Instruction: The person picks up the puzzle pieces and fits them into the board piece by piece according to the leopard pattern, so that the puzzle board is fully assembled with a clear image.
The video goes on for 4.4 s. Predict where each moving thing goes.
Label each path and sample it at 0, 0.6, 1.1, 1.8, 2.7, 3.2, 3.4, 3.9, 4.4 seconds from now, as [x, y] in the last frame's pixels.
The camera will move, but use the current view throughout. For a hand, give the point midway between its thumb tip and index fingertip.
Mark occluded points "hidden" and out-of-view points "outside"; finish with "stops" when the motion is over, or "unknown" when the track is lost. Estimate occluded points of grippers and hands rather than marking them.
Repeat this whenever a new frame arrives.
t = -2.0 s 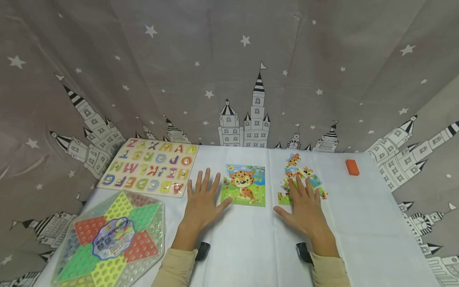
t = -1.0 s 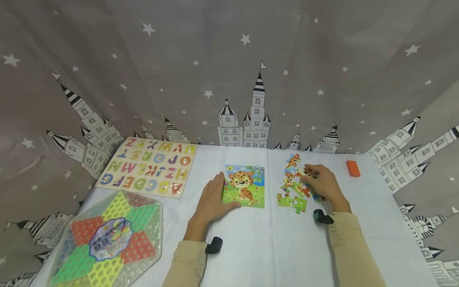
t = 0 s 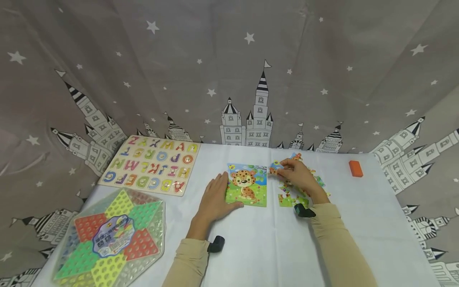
blue corner puzzle piece with yellow mark: [275, 168] [239, 176] [234, 169] stops
leopard forehead puzzle piece: [296, 158] [296, 158] [296, 158] [297, 159] [274, 164] [247, 170] stops
left hand: [226, 187] [226, 187] [227, 187] [229, 186] [233, 183] stops
right hand: [268, 168] [233, 177] [228, 171] [284, 155] [269, 160] [238, 169] [237, 169] [243, 167] [301, 170]

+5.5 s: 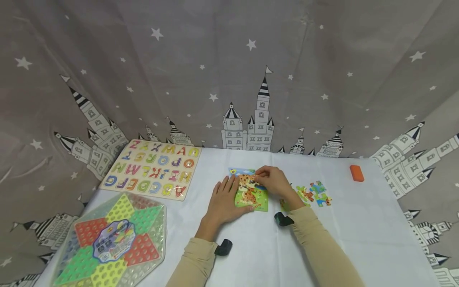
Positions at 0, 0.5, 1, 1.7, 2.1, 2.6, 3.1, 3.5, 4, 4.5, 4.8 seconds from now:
leopard cheek and grass puzzle piece: [289, 188] [289, 188] [289, 188] [289, 188] [289, 188] [289, 189] [289, 189] [288, 188] [285, 184] [282, 182] [270, 183]
right hand: [247, 176] [237, 180] [237, 179] [239, 179] [239, 179] [252, 177] [281, 187] [278, 187] [275, 179] [272, 177] [263, 179]

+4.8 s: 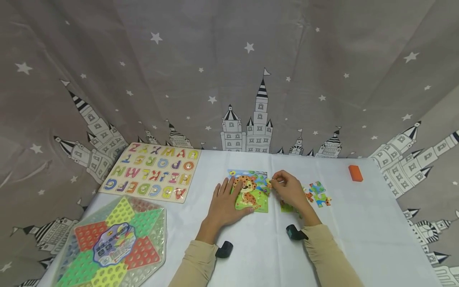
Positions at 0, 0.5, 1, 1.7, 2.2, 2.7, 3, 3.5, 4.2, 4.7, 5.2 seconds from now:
leopard cheek and grass puzzle piece: [270, 184] [237, 186] stops
green and orange corner puzzle piece: [304, 194] [304, 194] [304, 194] [304, 194] [304, 194] [304, 194] [304, 194] [304, 194] [305, 193] [297, 192] [246, 199]
right hand: [263, 180] [234, 186] [230, 187] [231, 188] [243, 183] [238, 183] [238, 183] [251, 182] [298, 197] [292, 192] [245, 195]

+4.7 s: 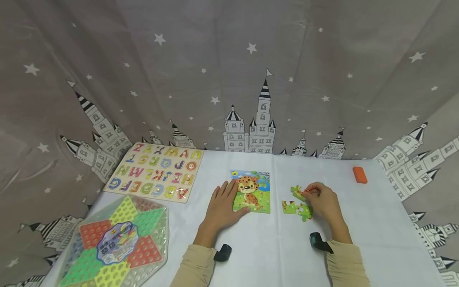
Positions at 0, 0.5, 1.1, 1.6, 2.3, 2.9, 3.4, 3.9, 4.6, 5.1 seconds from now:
green and orange corner puzzle piece: [300, 193] [248, 200] [244, 203] stops
blue sky corner puzzle piece: [320, 189] [320, 189] [320, 189] [320, 189] [321, 190] [309, 185] [274, 181] [262, 178] stops
right hand: [295, 193] [247, 195] [242, 198] [256, 189] [314, 188] [301, 179] [267, 176] [253, 175] stops

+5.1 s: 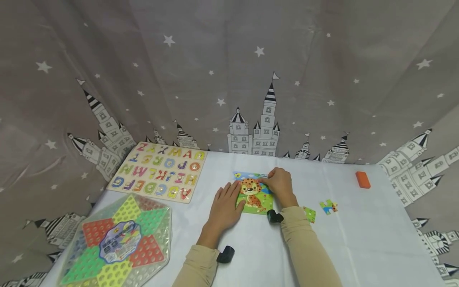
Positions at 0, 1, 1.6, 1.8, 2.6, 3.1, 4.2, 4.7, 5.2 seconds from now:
blue and green edge puzzle piece: [328, 207] [330, 207] [326, 202] [331, 203] [291, 189] [267, 187] [266, 192] stops
right hand: [255, 179] [323, 206] [319, 196] [321, 194] [282, 183] [260, 186] [257, 190] [286, 200] [285, 212]

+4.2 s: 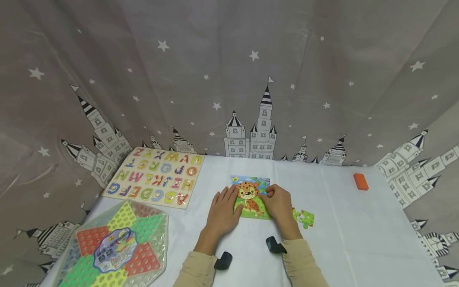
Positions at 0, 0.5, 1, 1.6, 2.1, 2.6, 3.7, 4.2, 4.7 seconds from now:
leopard paws and grass puzzle piece: [296, 215] [296, 215] [292, 214] [286, 210] [272, 209] [255, 209] [252, 210] stops
right hand: [254, 193] [284, 203] [283, 216] [278, 207] [265, 200] [253, 200] [257, 201] [296, 214] [296, 218]

